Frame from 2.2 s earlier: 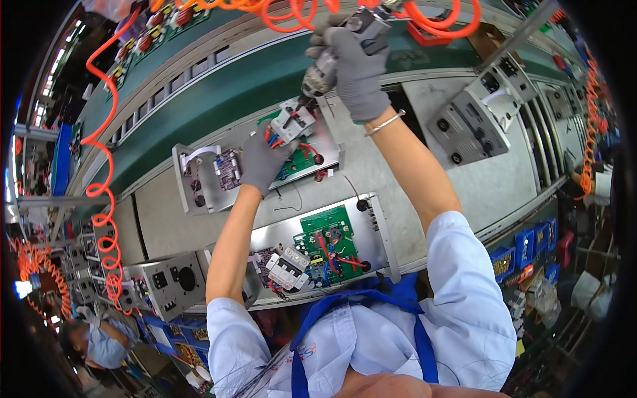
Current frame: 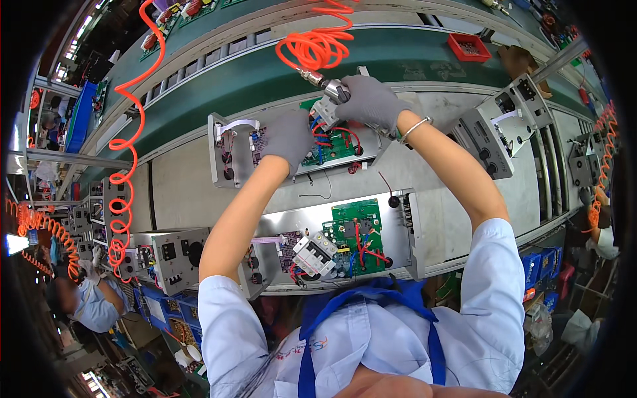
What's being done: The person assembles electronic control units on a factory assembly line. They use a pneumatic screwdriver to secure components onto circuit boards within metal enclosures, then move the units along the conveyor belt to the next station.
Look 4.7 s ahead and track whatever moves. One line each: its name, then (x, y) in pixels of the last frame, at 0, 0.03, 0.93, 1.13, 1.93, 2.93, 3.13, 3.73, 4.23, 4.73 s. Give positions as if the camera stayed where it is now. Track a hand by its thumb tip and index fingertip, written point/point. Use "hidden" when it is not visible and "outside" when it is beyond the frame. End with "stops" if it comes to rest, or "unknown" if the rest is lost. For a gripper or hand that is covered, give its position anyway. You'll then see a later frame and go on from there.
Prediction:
pneumatic screwdriver: (350, 99) (351, 99) (345, 97) (344, 96) (396, 77) (392, 41) (410, 42) (437, 203) (434, 261) (434, 261)
white circuit breaker: (325, 111) (326, 111) (327, 111) (327, 110) (334, 106) (338, 109) (341, 107) (343, 113) stops
white circuit breaker: (315, 255) (315, 255) (315, 255) (315, 255) (315, 255) (315, 255) (315, 255) (315, 255) (298, 222) (488, 226)
left hand: (305, 129)/(301, 122) (305, 129)/(301, 123) (310, 112)/(307, 110) (310, 110)/(306, 111) (341, 127)/(317, 108) (340, 132)/(315, 110) (342, 128)/(315, 107) (319, 256)/(304, 200) (320, 250)/(283, 193) (362, 264)/(316, 220)
right hand: (341, 113)/(347, 98) (341, 114)/(346, 98) (340, 114)/(345, 101) (339, 114)/(343, 100) (376, 63)/(366, 55) (381, 22)/(384, 15) (395, 9)/outside (422, 210)/(432, 201) (424, 255)/(449, 213) (428, 256)/(444, 205)

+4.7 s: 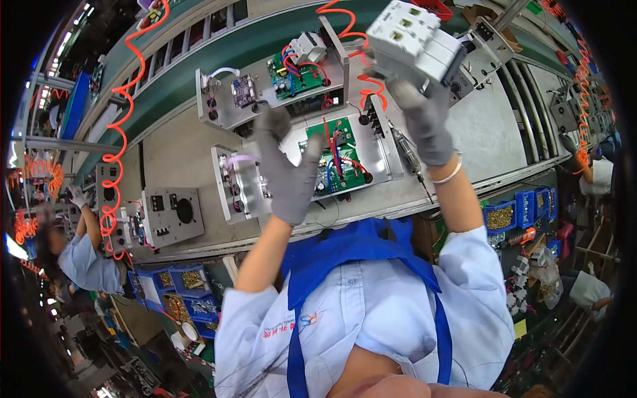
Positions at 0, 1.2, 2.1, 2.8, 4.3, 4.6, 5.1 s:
white circuit breaker: (415, 45) (339, 130) (337, 130) stops
left hand: (328, 137)/(282, 103) (337, 166)/(341, 161) (343, 159)/(338, 147) (330, 162)/(330, 154) (344, 171)/(340, 164) stops
right hand: (376, 85)/(379, 51) (348, 144)/(320, 116) (338, 146)/(321, 117) (335, 144)/(320, 116) (334, 135)/(330, 113) (335, 135)/(330, 112) (331, 137)/(333, 117)

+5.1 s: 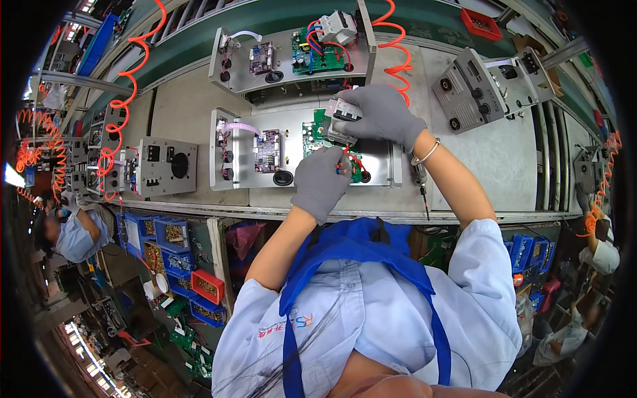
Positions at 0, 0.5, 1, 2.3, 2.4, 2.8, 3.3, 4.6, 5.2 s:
pneumatic screwdriver: (419, 172) (419, 172) (419, 172) (419, 172) (419, 172) (419, 172) (419, 172) (414, 148) (492, 115)
white circuit breaker: (342, 122) (342, 121) (343, 121) (340, 121) (340, 121) (339, 121) (340, 121) (352, 118) (362, 117)
left hand: (345, 160)/(340, 161) (351, 161)/(345, 151) (339, 158)/(342, 140) (341, 158)/(338, 155) (340, 158)/(337, 154) (339, 158)/(335, 152) (340, 154)/(336, 149) (358, 148)/(329, 120) (361, 147)/(339, 121)
right hand: (338, 126)/(347, 105) (341, 125)/(344, 101) (338, 125)/(346, 106) (336, 121)/(343, 105) (335, 123)/(343, 105) (338, 120)/(341, 103) (338, 122)/(341, 102) (414, 165)/(418, 156) (499, 114)/(486, 58)

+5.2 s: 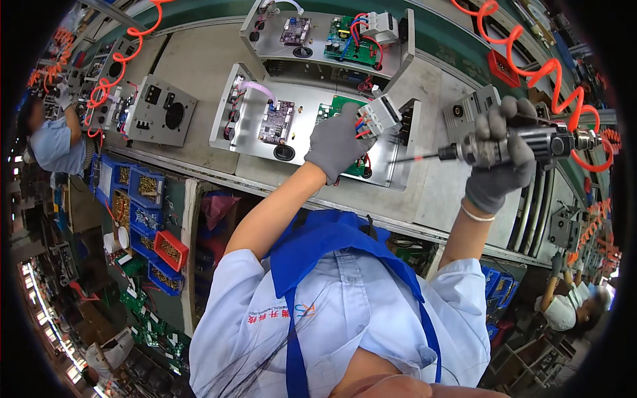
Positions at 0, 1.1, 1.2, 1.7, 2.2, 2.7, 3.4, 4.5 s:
pneumatic screwdriver: (508, 147) (505, 101) (498, 93) (489, 99) (484, 107) (480, 101) (463, 74) (457, 74)
right hand: (518, 148)/(520, 100) (503, 81)/(490, 59) (512, 70)/(505, 46) (490, 82)/(496, 62) (487, 91)/(491, 73) (490, 88)/(489, 66) (507, 80)/(487, 38) (472, 52)/(481, 41)

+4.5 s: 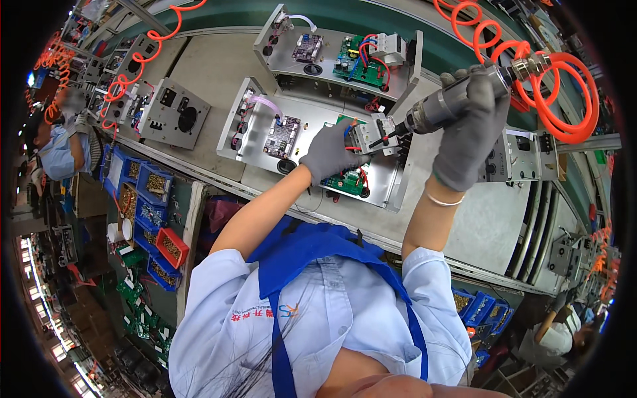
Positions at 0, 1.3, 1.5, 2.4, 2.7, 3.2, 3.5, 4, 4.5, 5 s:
pneumatic screwdriver: (453, 101) (462, 138) (463, 139) (458, 140) (456, 139) (457, 140) (463, 144) (458, 138) (459, 173) (458, 164)
left hand: (366, 161)/(357, 125) (346, 142)/(348, 140) (349, 139)/(345, 132) (351, 157)/(350, 156) (350, 156)/(347, 155) (354, 153)/(349, 150) (360, 162)/(356, 127) (365, 167)/(358, 130) (368, 166)/(359, 129) (357, 150)/(370, 136)
right hand: (469, 79)/(482, 67) (451, 115)/(484, 96) (448, 117)/(481, 98) (472, 128)/(493, 95) (468, 127)/(491, 94) (470, 127)/(492, 97) (484, 130)/(498, 104) (485, 149)/(501, 108) (444, 148)/(483, 132) (447, 136)/(483, 119)

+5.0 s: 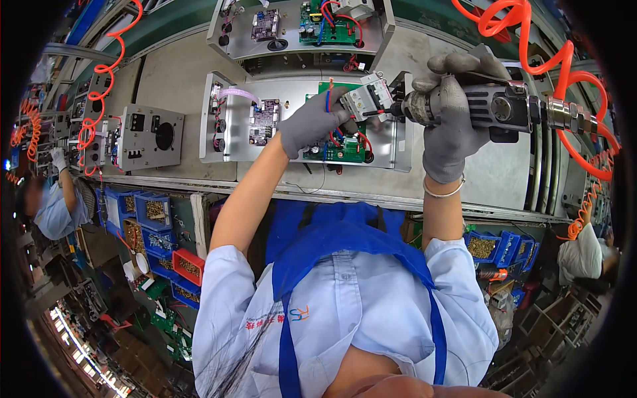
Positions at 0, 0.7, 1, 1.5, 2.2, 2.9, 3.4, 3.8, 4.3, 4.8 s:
pneumatic screwdriver: (463, 107) (462, 134) (467, 151) (483, 82) (407, 94) (413, 138) (414, 168) stops
white circuit breaker: (367, 99) (368, 105) (368, 104) (369, 107) (369, 108) (369, 108) (366, 110) (354, 95) stops
left hand: (347, 115)/(357, 97) (347, 119)/(357, 98) (347, 119)/(358, 97) (349, 118)/(345, 96) (309, 115)/(316, 109) (325, 115)/(335, 103) (339, 108)/(344, 109) (334, 107)/(326, 110) (337, 109)/(327, 109) (341, 105)/(329, 104)
right hand: (447, 79)/(482, 54) (431, 112)/(484, 80) (438, 128)/(492, 103) (480, 56)/(493, 30) (403, 112)/(410, 86) (410, 136)/(419, 129) (387, 131)/(376, 89) (374, 109)/(349, 72) stops

